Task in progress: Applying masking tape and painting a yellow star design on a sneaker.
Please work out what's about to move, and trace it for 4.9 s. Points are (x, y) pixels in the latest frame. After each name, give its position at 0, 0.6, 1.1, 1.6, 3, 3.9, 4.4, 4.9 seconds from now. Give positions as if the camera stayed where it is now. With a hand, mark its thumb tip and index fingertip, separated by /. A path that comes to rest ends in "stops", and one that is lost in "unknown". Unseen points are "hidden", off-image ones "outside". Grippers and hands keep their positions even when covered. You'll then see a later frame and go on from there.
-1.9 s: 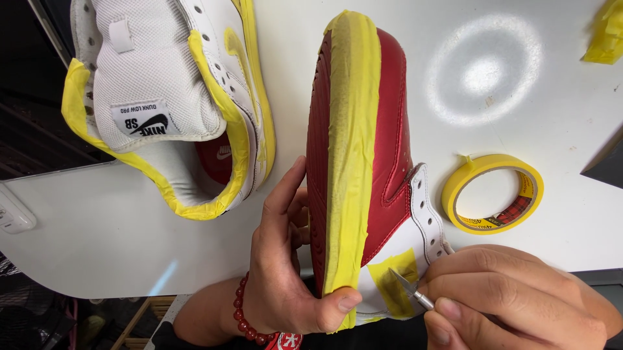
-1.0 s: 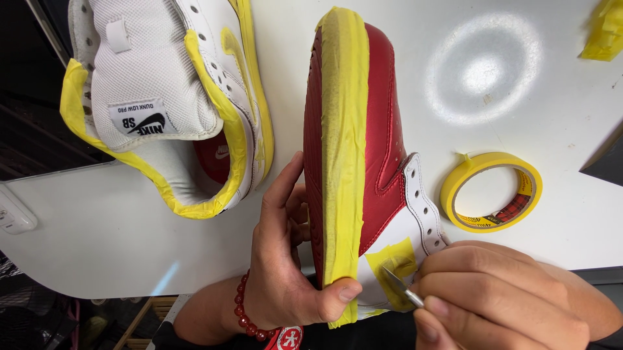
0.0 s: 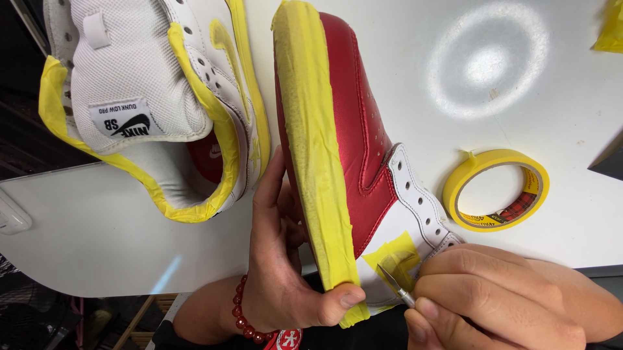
left hand: (356, 292)/(282, 150) (364, 282)/(286, 147) (352, 284)/(286, 146) (362, 279)/(287, 146) (360, 279)/(290, 145) (358, 274)/(293, 144) stops
right hand: (402, 283)/(433, 296) (401, 293)/(431, 301) (404, 295)/(430, 296) (396, 285)/(426, 288) (396, 291)/(423, 291) (396, 290)/(425, 300) (395, 297)/(422, 303) (394, 296)/(422, 298)

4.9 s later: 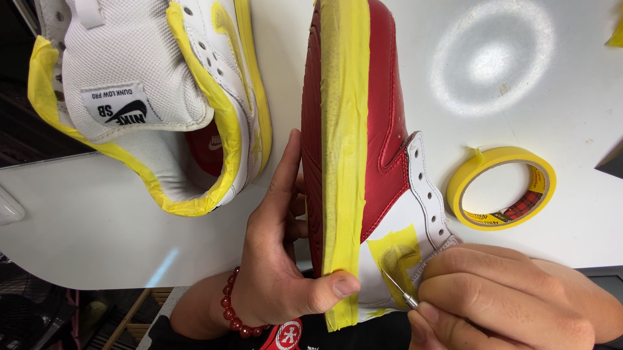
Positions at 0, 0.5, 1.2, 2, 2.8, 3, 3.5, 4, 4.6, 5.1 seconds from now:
craft knife with wooden handle: (413, 302) (415, 305) (420, 305) (414, 299) (422, 310) (417, 303) (415, 305) (416, 313) (427, 319) (417, 311)
left hand: (361, 273)/(295, 137) (361, 268)/(295, 137) (346, 279)/(293, 136) (345, 267)/(297, 136) (340, 266)/(296, 136) (341, 268)/(297, 135) (342, 267)/(296, 137) (341, 264)/(297, 137) (340, 271)/(297, 138) (331, 265)/(286, 135)
right hand: (400, 295)/(429, 298) (404, 302)/(427, 303) (409, 300)/(436, 301) (406, 289)/(430, 299) (409, 306)/(440, 309) (406, 301)/(435, 305) (409, 297)/(440, 311) (401, 305)/(433, 315) (415, 317)/(444, 318) (403, 305)/(438, 314)

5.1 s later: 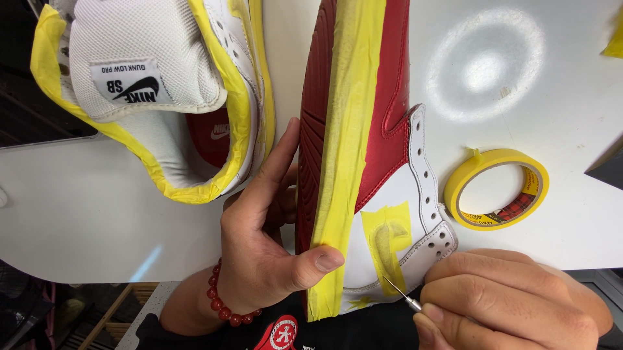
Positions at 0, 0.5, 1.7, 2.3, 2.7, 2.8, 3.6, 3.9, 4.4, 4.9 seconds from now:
red-toed white sneaker with yellow tape: (365, 156) (361, 154) (351, 150) (352, 150) (353, 152) (354, 151) (353, 151) (355, 149) (355, 153) (358, 156)
craft knife with wooden handle: (416, 305) (414, 306) (420, 314) (408, 309) (409, 314) (411, 316) (419, 321) (412, 313) stops
left hand: (339, 254)/(290, 126) (336, 252)/(289, 128) (321, 242)/(284, 124) (334, 244)/(284, 112) (330, 246)/(285, 113) (322, 251)/(285, 115) (320, 252)/(284, 115) (322, 250)/(285, 112) (324, 250)/(287, 114) (324, 250)/(289, 116)
right hand: (402, 299)/(437, 308) (402, 302)/(435, 310) (405, 310)/(434, 314) (402, 302)/(425, 303) (398, 309)/(429, 315) (401, 312)/(429, 313) (405, 319)/(438, 323) (403, 314)/(433, 316) stops

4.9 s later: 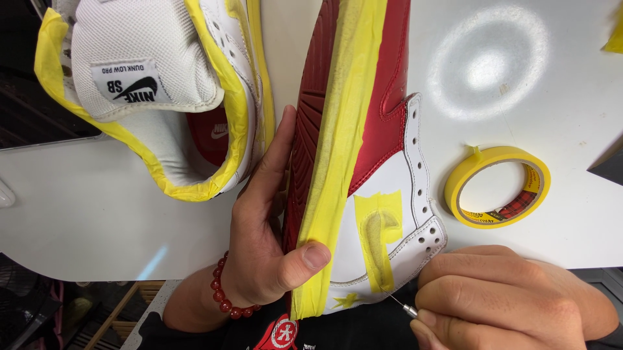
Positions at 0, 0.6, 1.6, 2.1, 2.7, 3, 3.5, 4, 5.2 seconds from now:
red-toed white sneaker with yellow tape: (356, 151) (384, 172) (408, 149) (475, 156) (479, 107) (449, 117) (439, 135) (443, 141) (448, 145)
craft knife with wooden handle: (411, 312) (413, 319) outside outside (593, 272) (554, 309) (533, 309) (533, 312) (480, 271)
left hand: (321, 243)/(288, 113) (357, 245)/(324, 117) (254, 223)/(251, 120) (347, 178)/(307, 20) (373, 167)/(389, 165) (383, 210)/(380, 189) (390, 233)/(361, 241) (394, 238)/(369, 233) (393, 245)/(381, 202)
right hand: (398, 307)/(431, 313) (407, 317)/(457, 329) (485, 326)/(521, 322) (561, 277)/(567, 272) (486, 192)/(511, 200) (480, 242)/(511, 248) (469, 271)/(510, 263) (476, 275)/(503, 271) (458, 281)/(502, 274)

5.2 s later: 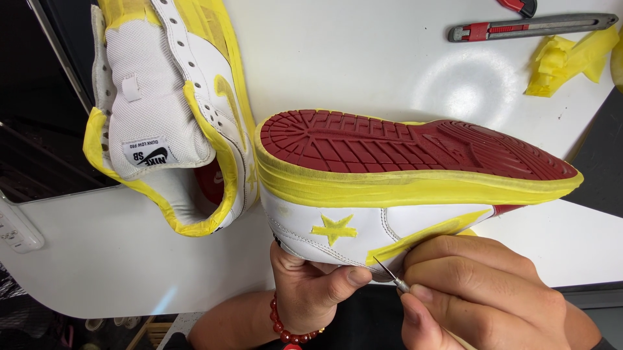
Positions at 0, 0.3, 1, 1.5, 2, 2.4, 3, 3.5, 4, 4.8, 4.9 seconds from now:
red-toed white sneaker with yellow tape: (397, 190) (398, 190) (391, 199) (392, 203) (391, 205) (389, 204) (398, 215) (397, 216) (393, 214) (389, 207) (389, 207)
craft knife with wooden handle: (407, 290) (409, 292) (417, 314) (416, 314) (420, 316) (419, 317) (424, 321) (430, 322) (435, 318) (436, 313) (433, 313)
left hand: (362, 274)/(349, 238) (362, 273)/(351, 242) (353, 279)/(348, 253) (353, 283)/(352, 245) (352, 287)/(350, 247) (349, 286)/(349, 245) (360, 297)/(356, 245) (355, 294)/(349, 276) (351, 291)/(350, 250) (357, 300)/(351, 229) (365, 306)/(335, 219)
right hand: (392, 298)/(422, 291) (393, 295)/(421, 290) (399, 320)/(432, 308) (393, 307)/(426, 312) (394, 309)/(435, 318) (397, 322)/(433, 315) (402, 314)/(441, 328) (407, 318)/(445, 329) (415, 316)/(451, 322) (414, 320)/(453, 319) (411, 320)/(448, 319)

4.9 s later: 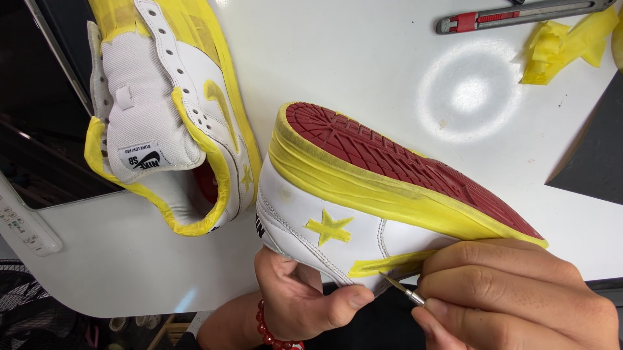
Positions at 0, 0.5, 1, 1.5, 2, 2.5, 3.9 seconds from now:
red-toed white sneaker with yellow tape: (382, 199) (381, 202) (377, 200) (376, 199) (371, 192) (381, 151) (395, 140)
craft knife with wooden handle: (420, 300) (423, 300) (427, 302) (428, 298) (435, 293) (532, 316) (502, 311)
left hand: (358, 296)/(330, 213) (353, 290)/(340, 220) (351, 290)/(340, 230) (350, 289)/(341, 232) (343, 277)/(338, 222) (352, 192)/(350, 169) (386, 240)/(378, 188)
right hand: (399, 307)/(435, 306) (404, 300)/(436, 307) (408, 303)/(440, 305) (410, 296)/(444, 304) (418, 291)/(454, 299) (455, 261)/(482, 263) (440, 282)/(481, 277)

